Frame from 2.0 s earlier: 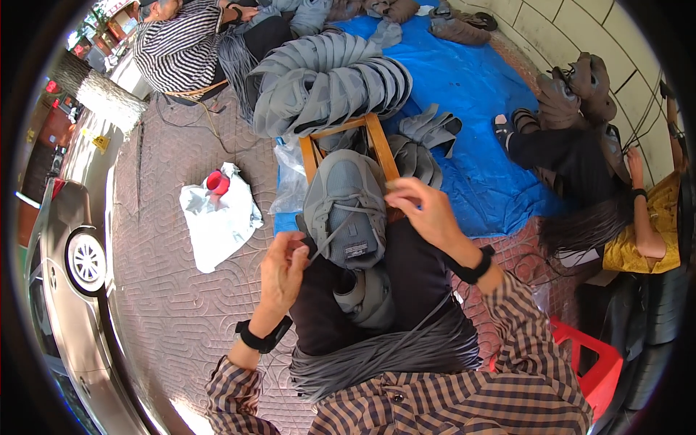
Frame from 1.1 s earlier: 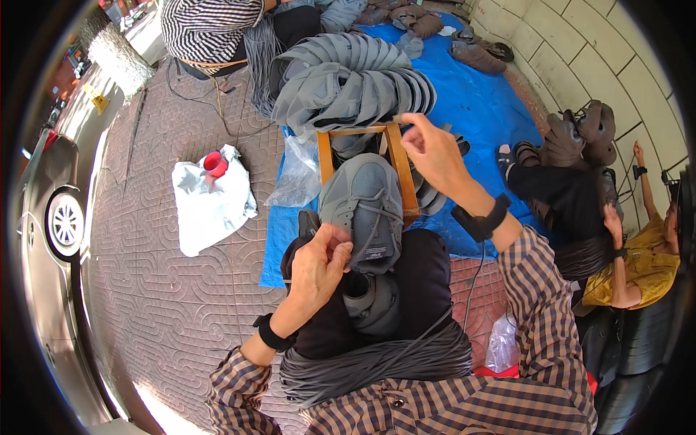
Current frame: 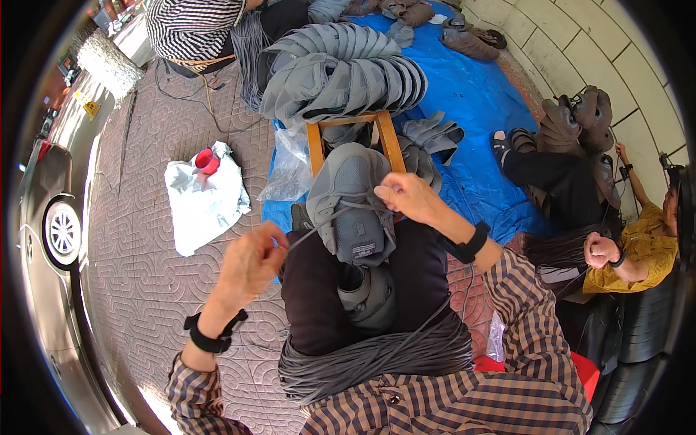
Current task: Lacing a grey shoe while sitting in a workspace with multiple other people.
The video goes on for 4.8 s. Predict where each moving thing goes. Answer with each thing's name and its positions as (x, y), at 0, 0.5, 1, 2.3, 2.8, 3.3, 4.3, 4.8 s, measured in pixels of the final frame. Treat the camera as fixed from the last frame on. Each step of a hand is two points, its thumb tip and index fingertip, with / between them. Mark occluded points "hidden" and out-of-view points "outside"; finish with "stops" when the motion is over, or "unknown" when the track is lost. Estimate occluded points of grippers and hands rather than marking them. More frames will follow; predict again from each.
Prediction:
grey shoelace: (348, 207) (361, 196) (362, 203) (358, 201) (346, 192) (370, 198) (364, 200) (359, 198)
left hand: (279, 248)/(280, 248) (301, 224)/(300, 224) (349, 220)/(347, 225) (246, 250)/(251, 248) (253, 368)/(258, 368) (293, 232)/(291, 227) (342, 201)/(332, 195) (337, 200)/(326, 196)
right hand: (378, 189)/(384, 190) (391, 200)/(401, 197) (381, 210)/(385, 214) (470, 234)/(466, 231) (460, 330)/(463, 331) (404, 194)/(404, 190) (386, 194)/(392, 183) (375, 193)/(382, 189)

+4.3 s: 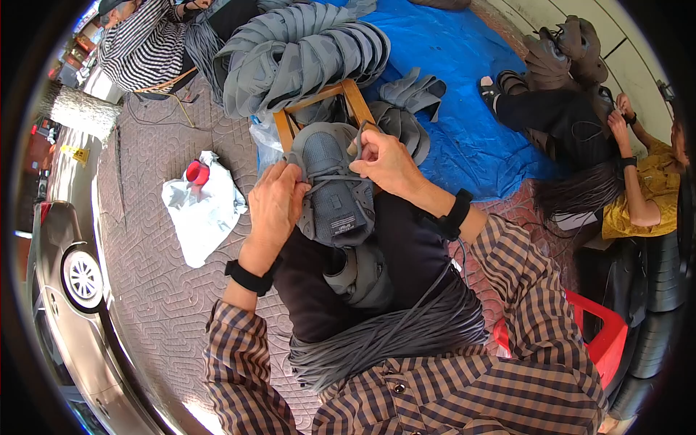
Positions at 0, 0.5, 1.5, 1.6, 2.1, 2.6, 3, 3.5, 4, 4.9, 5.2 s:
grey shoe upper: (332, 185) (331, 184) (329, 182) (329, 186) (330, 187) (313, 216) (332, 184) (328, 182) (321, 183) (333, 188) (330, 182)
grey shoelace: (332, 178) (328, 178) (336, 183) (330, 187) (325, 185) (314, 205) (338, 192) (340, 177) (329, 181) (336, 191) (339, 188)
left hand: (308, 185)/(296, 182) (306, 185)/(294, 184) (309, 211)/(319, 201) (309, 215)/(316, 205) (312, 201)/(311, 194) (301, 142)/(296, 136) (314, 187)/(308, 181) (331, 215)/(322, 199) (340, 224)/(337, 210) (319, 172)/(312, 149) (323, 206)/(307, 172)
right hand: (355, 167)/(359, 153) (343, 168)/(351, 163) (360, 182)/(356, 183) (353, 191)/(349, 193) (346, 192)/(345, 186) (357, 228)/(341, 229) (471, 197)/(459, 191) (468, 201)/(467, 205) (346, 183)/(349, 170) (361, 185)/(361, 176) (374, 182)/(374, 171)

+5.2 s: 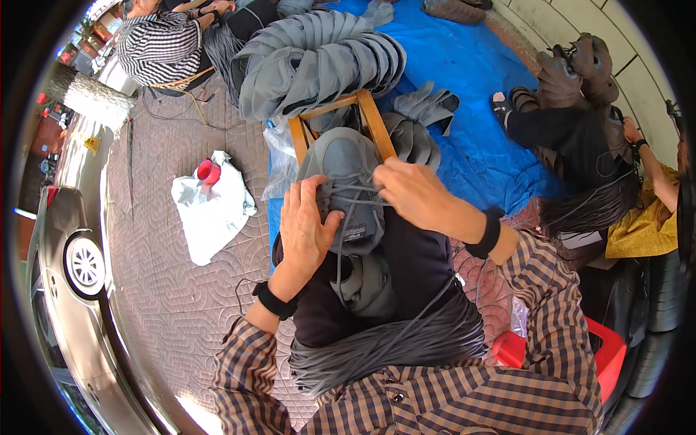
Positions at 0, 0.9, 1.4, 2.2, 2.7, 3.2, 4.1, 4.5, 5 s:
grey shoelace: (351, 197) (341, 198) (337, 192) (347, 187) (349, 188) (344, 191) (344, 182) (350, 185) (347, 187)
left hand: (335, 213)/(321, 179) (306, 263)/(299, 259) (228, 254)/(235, 252) (328, 203)/(323, 194) (315, 200)/(313, 194) (307, 211)/(298, 202) (277, 351)/(280, 351) (316, 271)/(325, 276) (355, 212)/(363, 219)
right hand: (386, 193)/(386, 183) (366, 190)/(375, 207) (371, 191)/(374, 179) (382, 194)/(384, 183) (381, 195)/(375, 188) (411, 204)/(407, 184) (474, 267)/(476, 270) (387, 181)/(389, 177) (375, 184)/(375, 178)

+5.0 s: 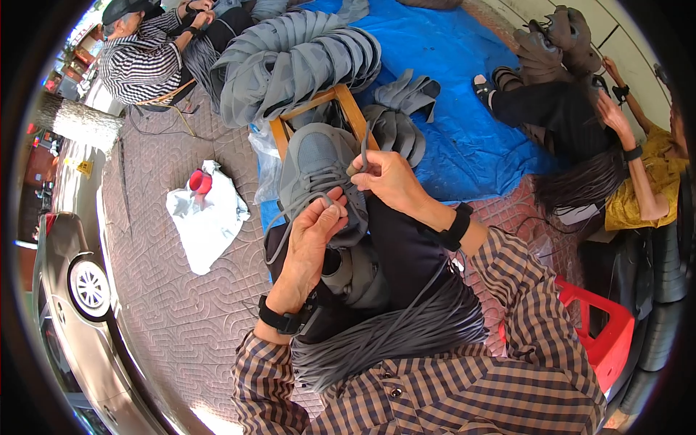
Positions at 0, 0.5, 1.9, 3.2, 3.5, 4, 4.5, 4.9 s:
grey shoe upper: (324, 184) (320, 186) (322, 185) (328, 209) (326, 186) stops
grey shoelace: (326, 182) (318, 183) (323, 183) (335, 232) (335, 198) (333, 193) (328, 190) (327, 189)
left hand: (335, 204)/(344, 211) (286, 211)/(291, 211) (302, 206)/(296, 195) (347, 144)/(340, 134) (311, 187)/(305, 178) (295, 206)/(293, 200) (337, 244)/(343, 239) (251, 286)/(263, 281)
right hand: (354, 176)/(355, 170) (348, 187)/(359, 184) (353, 193)/(349, 175) (332, 178)/(316, 155) (398, 186)/(385, 198) (486, 196)/(484, 191) (357, 166)/(336, 152) (351, 180)/(333, 153)

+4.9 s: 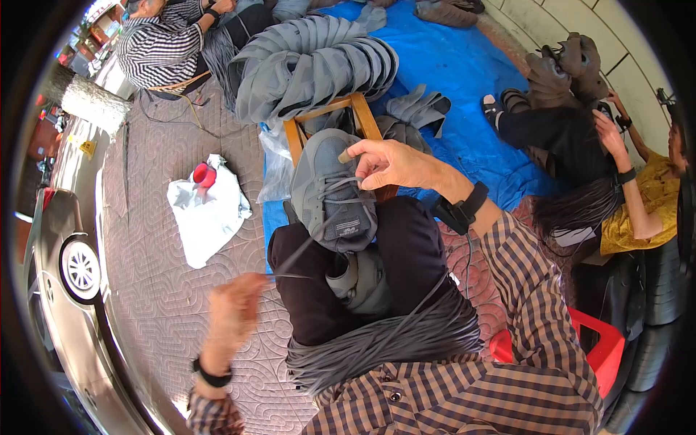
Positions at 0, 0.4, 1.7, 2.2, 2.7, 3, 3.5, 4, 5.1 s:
left hand: (255, 285)/(267, 280) (255, 267)/(247, 252) (237, 271)/(241, 264) (267, 335)/(270, 337) (283, 290)/(284, 297) (298, 236)/(297, 242) (301, 218)/(302, 217) (318, 209)/(317, 209) (334, 246)/(338, 243)
right hand: (363, 187)/(347, 159) (359, 209)/(369, 201) (475, 245)/(470, 242) (409, 199)/(403, 196) (360, 197)/(363, 182) (352, 200)/(360, 200) (357, 191)/(362, 198) (354, 195)/(360, 199) (367, 214)/(361, 208)

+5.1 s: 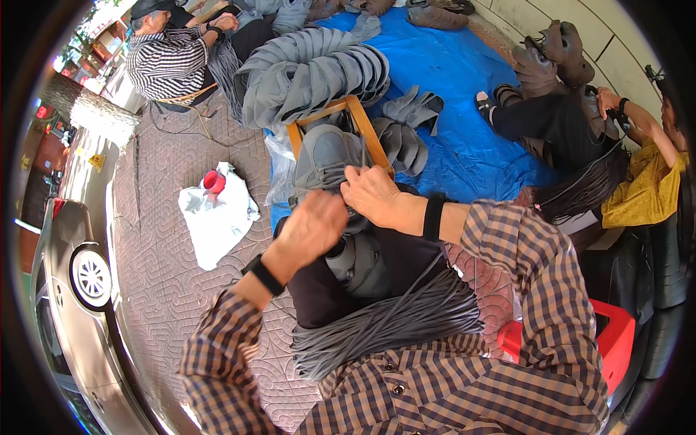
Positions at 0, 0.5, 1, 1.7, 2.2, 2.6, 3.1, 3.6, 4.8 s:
grey shoelace: (338, 174) (327, 180) (324, 179) (327, 179) (327, 181) (324, 183) (347, 182) (339, 181) (345, 189)
left hand: (334, 230)/(337, 226) (342, 249)/(344, 244) (340, 248)/(341, 242) (344, 249)/(345, 244) (346, 249)/(347, 243) (325, 233)/(329, 230) (329, 194)/(330, 191) (327, 199)/(333, 184) (332, 220)/(333, 214)
right hand: (365, 203)/(360, 197) (342, 194)/(345, 191) (347, 184)/(345, 184) (347, 184)/(348, 185) (342, 187)/(341, 182) (330, 194)/(332, 189) (340, 246)/(340, 236) (351, 196)/(350, 191) (428, 171)/(422, 170)

